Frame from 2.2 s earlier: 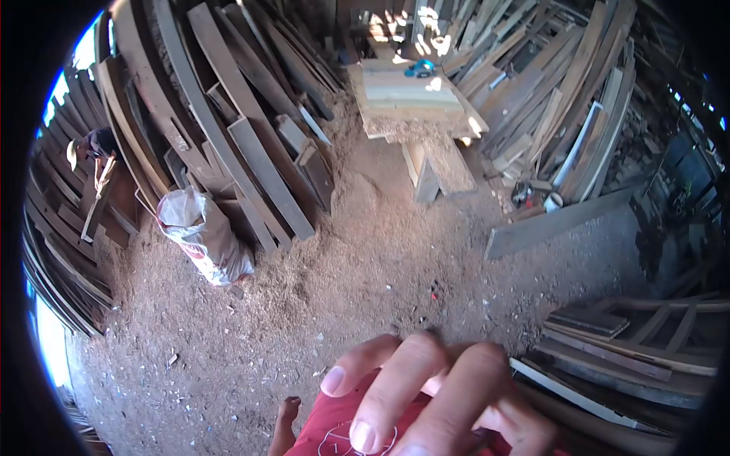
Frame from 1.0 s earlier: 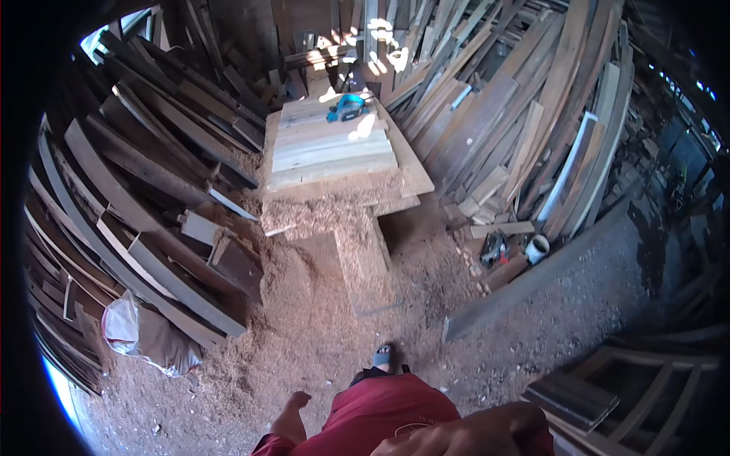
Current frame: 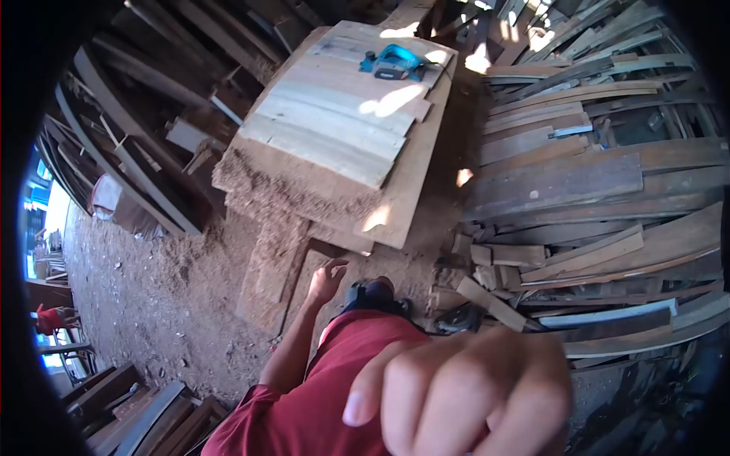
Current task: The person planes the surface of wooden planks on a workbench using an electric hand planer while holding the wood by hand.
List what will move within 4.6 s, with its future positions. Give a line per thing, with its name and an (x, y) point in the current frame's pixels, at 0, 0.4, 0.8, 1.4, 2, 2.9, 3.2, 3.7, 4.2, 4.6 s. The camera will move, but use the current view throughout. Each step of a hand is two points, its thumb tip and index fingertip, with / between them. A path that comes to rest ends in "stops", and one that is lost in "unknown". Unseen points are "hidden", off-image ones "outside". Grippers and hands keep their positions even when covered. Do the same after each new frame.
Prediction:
blue electric hand planer: (395, 64) (395, 64) (395, 64) (387, 61) (447, 100) (454, 151) (436, 156) (408, 167) (381, 161) (348, 155)
left hand: (344, 269)/(344, 263) (349, 178)/(335, 170) (341, 162)/(319, 172) (356, 165)/(342, 179) (374, 157)/(363, 162) (413, 170)/(399, 159) (378, 237)/(371, 234) (363, 233)/(354, 233) (363, 227)/(352, 225) (379, 196)/(365, 195)
right hand: outside (490, 116)/(476, 109) (465, 100)/(462, 98) (390, 56)/(389, 47) (450, 98)/(453, 98) (460, 153)/(467, 149) (447, 165)/(450, 156) (418, 168)/(406, 153) (389, 161)/(376, 147) (352, 151)/(341, 140)

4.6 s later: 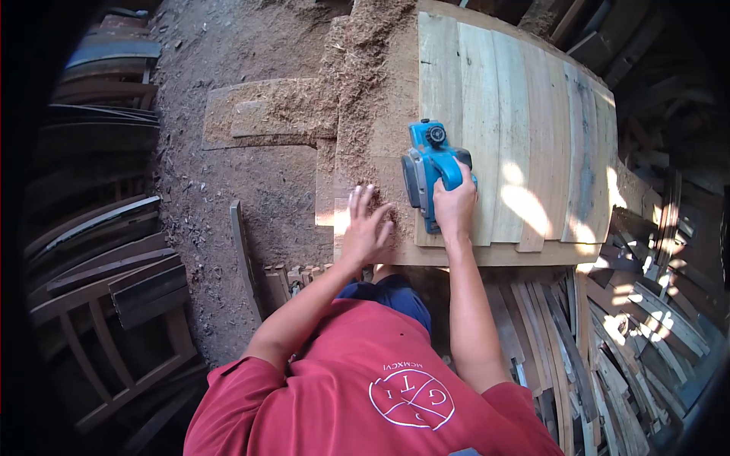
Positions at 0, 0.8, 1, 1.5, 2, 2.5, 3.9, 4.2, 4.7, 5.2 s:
blue electric hand planer: (435, 173) (431, 70) (427, 41) (442, 62) (453, 315) (442, 300) (445, 146) (440, 115) (428, 62) (435, 20)
left hand: (390, 223)/(388, 204) (424, 237)/(415, 200) (423, 238)/(416, 200) (395, 199)/(388, 169) (460, 283)/(448, 269) (412, 242)/(407, 221) (421, 237)/(414, 200) stops
right hand: (441, 179)/(455, 159) (441, 63)/(446, 55) (437, 31)/(445, 27) (447, 59)/(458, 54) (453, 319)/(468, 292) (442, 301)/(457, 279) (450, 159)/(460, 134) (453, 125)/(458, 106) (448, 60)/(451, 62) (443, 9)/(446, 13)

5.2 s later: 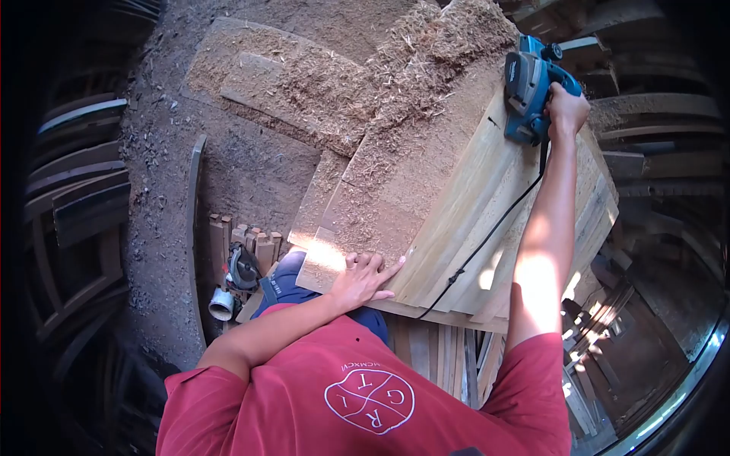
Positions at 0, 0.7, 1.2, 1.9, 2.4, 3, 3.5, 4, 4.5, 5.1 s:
blue electric hand planer: (535, 87) (439, 315) (430, 320) (472, 261) (504, 211) (538, 127) (553, 122) (434, 332) (453, 311) (489, 261)
left hand: (391, 296)/(403, 263) (385, 269)/(403, 249) (377, 262)/(403, 247) (395, 286)/(405, 252) (392, 286)/(404, 252) (395, 288)/(405, 254) (393, 287)/(405, 253) (436, 235)/(439, 210) (447, 204)/(445, 182) (448, 205)/(446, 184)
right hand: (552, 83)/(552, 89) (441, 329)/(459, 316) (424, 333)/(448, 318) (472, 273)/(493, 252) (511, 219)/(528, 198) (554, 127)/(558, 122) (571, 115)/(569, 114) (428, 349)/(448, 337) (447, 326)/(468, 309) (491, 273)/(510, 254)

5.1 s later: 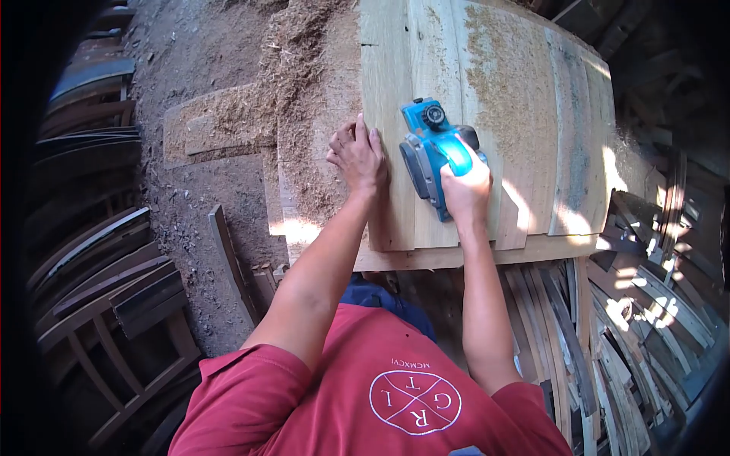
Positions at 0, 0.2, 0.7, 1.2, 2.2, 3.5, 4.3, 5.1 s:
blue electric hand planer: (438, 155) (436, 129) (427, 59) outside (457, 265) (463, 115) (450, 21) (488, 110)
left hand: (375, 132)/(361, 116) (381, 132)/(359, 117) (401, 140)/(358, 116) (400, 140)/(358, 116) (398, 135)/(358, 117) stops
right hand: (448, 166)/(459, 137) (445, 133)/(455, 105) (438, 52)/(443, 36) outside (462, 289)/(476, 263) (473, 122)/(483, 97) (461, 7)/(470, 6) (499, 111)/(509, 100)

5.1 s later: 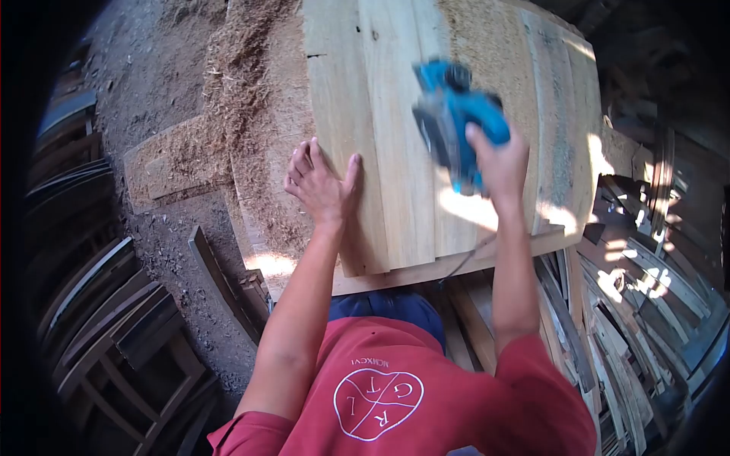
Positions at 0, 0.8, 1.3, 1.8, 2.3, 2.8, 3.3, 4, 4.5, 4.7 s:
blue electric hand planer: (457, 123) (472, 245) (472, 197) (464, 141) (454, 81) (443, 25) outside (496, 277) (499, 256) (499, 238)
left hand: (356, 158)/(312, 140) (373, 139)/(321, 125) stops
right hand: (470, 125)/(482, 109) (479, 263)/(491, 239) (482, 209)/(494, 183) (477, 146)/(487, 121) (466, 75)/(470, 60) (455, 9)/(460, 6) outside (500, 297)/(511, 277) (504, 276)/(516, 251) (506, 252)/(517, 227)

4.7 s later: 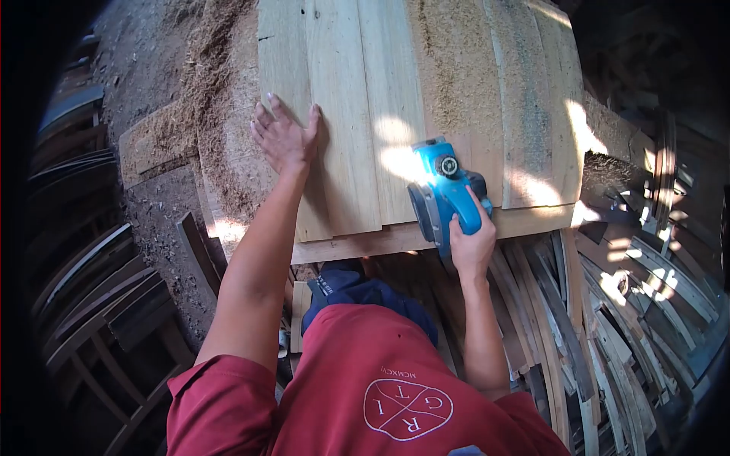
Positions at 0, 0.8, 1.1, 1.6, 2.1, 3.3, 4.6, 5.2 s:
blue electric hand planer: (447, 198) (429, 94) (419, 50) outside (417, 2) (473, 190) (449, 55) outside
left hand: (316, 107)/(266, 96) (316, 107)/(267, 93) (316, 108)/(267, 93) (315, 110)/(267, 92) (315, 109)/(268, 92) (351, 82)/(297, 79) unknown
right hand: (458, 216)/(469, 186) (444, 96)/(452, 73) (431, 44)/(436, 30) outside outside (479, 211)/(492, 181) (462, 54)/(469, 38) outside

